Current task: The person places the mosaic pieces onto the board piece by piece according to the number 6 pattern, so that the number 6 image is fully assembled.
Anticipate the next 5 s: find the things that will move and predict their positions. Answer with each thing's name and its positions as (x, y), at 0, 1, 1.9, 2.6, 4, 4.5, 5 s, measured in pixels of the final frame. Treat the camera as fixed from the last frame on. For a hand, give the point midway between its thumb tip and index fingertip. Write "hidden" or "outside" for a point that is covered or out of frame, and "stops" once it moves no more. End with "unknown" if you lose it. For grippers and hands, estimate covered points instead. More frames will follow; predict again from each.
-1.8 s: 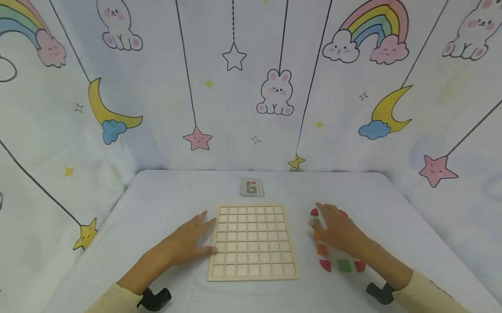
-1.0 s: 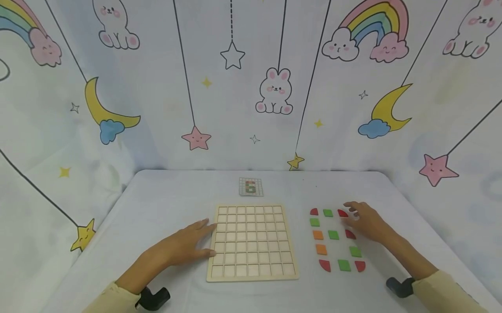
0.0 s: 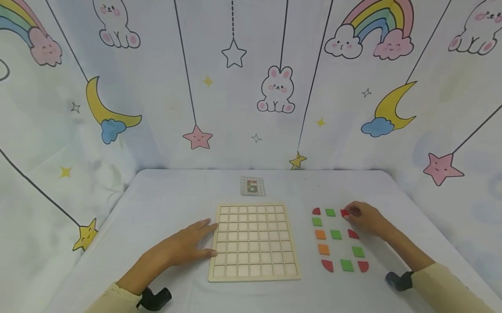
red quarter-circle tile: (345, 213) (328, 209) (274, 215) (261, 217) stops
right hand: (350, 216) (329, 212) (275, 217) (262, 220) (318, 208) (335, 212) (334, 215)

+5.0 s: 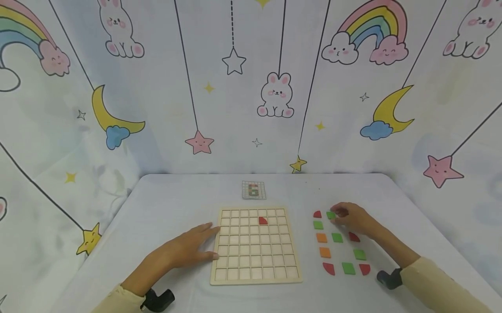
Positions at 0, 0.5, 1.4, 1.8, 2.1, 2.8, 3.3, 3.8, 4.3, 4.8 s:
green square tile: (332, 215) (332, 215) (318, 210) (295, 212) (279, 214) (258, 217) (254, 219) stops
right hand: (334, 218) (334, 218) (321, 212) (297, 213) (281, 216) (258, 219) (255, 222) (255, 223) (263, 219) (294, 208)

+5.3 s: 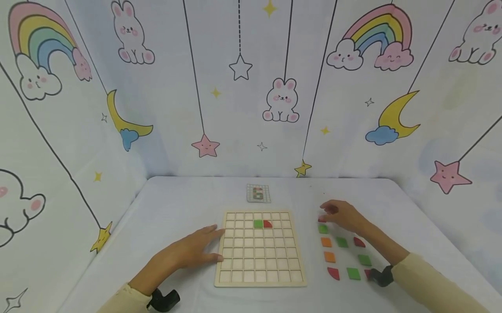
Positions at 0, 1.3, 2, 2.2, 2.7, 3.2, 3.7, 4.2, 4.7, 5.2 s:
red quarter-circle tile: (322, 218) (323, 216) (308, 213) (301, 212) (276, 212) (255, 217) (250, 222) stops
right hand: (323, 214) (324, 219) (309, 215) (302, 214) (277, 215) (256, 219) (250, 225) stops

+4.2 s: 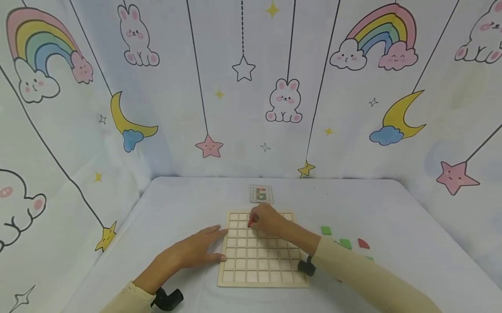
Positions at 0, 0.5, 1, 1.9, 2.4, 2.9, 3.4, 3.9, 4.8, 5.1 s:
green square tile: (326, 230) (326, 230) (326, 230) (326, 230) (326, 230) (326, 230) (318, 226) (290, 224) (256, 229) (253, 231)
right hand: (252, 226) (252, 228) (253, 228) (320, 220) (327, 231) (328, 232) (319, 228) (291, 225) (255, 231) (255, 234)

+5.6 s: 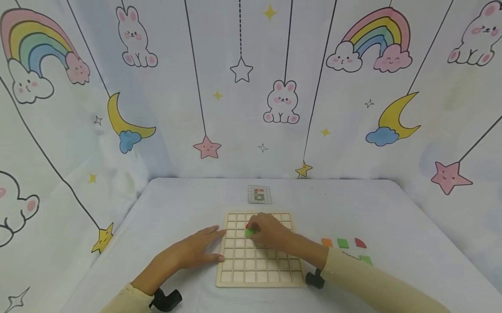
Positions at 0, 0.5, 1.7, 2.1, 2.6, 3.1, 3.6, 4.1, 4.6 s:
red quarter-circle tile: (360, 243) (360, 243) (360, 243) (360, 243) (360, 242) (357, 239) (333, 230) (297, 234) (276, 238)
right hand: (251, 234) (252, 238) (352, 229) (360, 239) (360, 244) (357, 242) (332, 234) (297, 238) (276, 243)

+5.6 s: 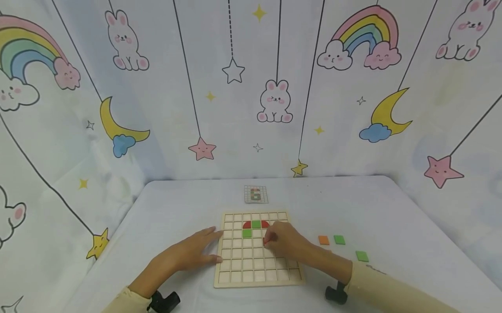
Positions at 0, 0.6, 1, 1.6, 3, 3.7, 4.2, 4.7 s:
green square tile: (339, 240) (339, 240) (339, 240) (339, 240) (335, 236) (292, 231) (262, 235) (257, 241)
right hand: (267, 247) (270, 246) (294, 235) (338, 235) (336, 238) (291, 233) (261, 239) (257, 242)

